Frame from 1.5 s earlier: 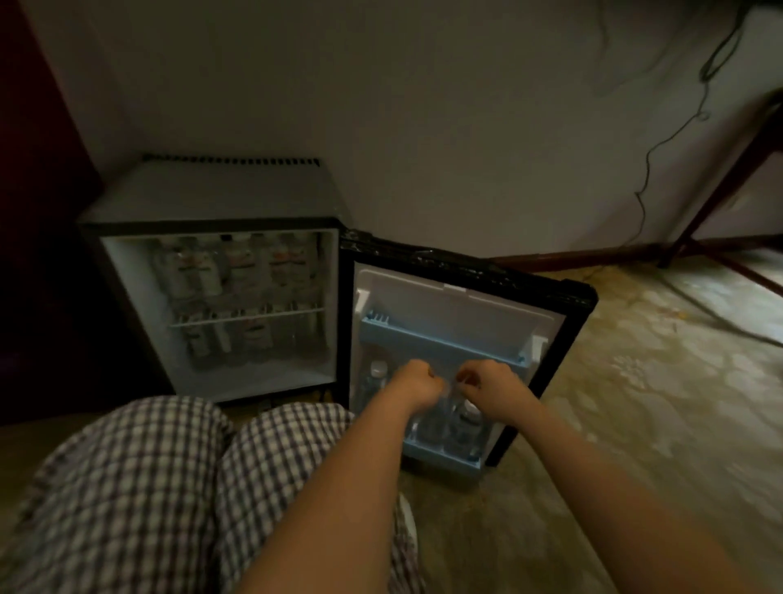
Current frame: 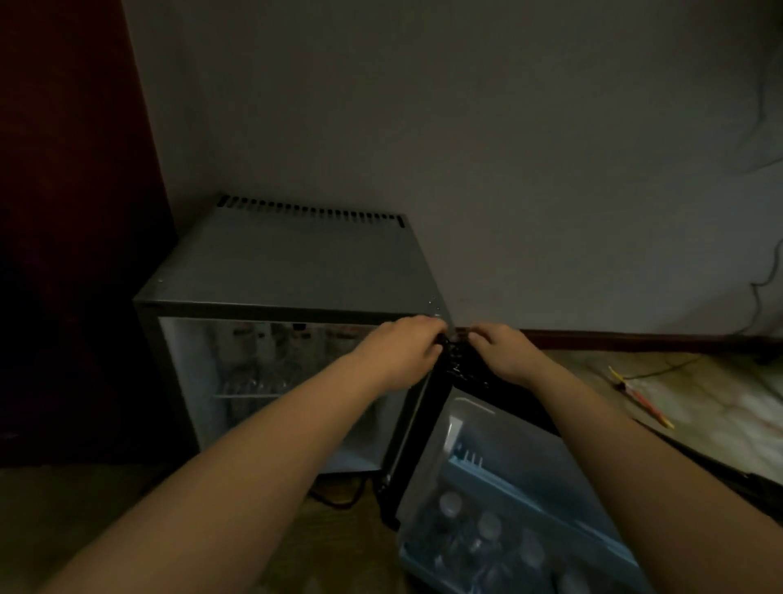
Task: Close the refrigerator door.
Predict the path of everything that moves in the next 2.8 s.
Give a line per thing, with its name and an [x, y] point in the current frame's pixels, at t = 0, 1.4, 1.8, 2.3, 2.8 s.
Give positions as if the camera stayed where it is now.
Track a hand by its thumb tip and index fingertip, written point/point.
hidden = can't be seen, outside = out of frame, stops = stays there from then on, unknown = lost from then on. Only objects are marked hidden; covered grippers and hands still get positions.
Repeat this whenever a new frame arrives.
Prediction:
black mini refrigerator door: [551, 490] [499, 504] [338, 451] [308, 352] [307, 339]
left hand: [444, 344]/[445, 329] [488, 465]/[462, 393] [310, 439]/[283, 433] [165, 377]/[116, 343] [194, 356]/[130, 313]
right hand: [468, 333]/[463, 337] [495, 466]/[483, 490] [379, 430]/[371, 457] [319, 354]/[329, 391] [322, 341]/[336, 379]

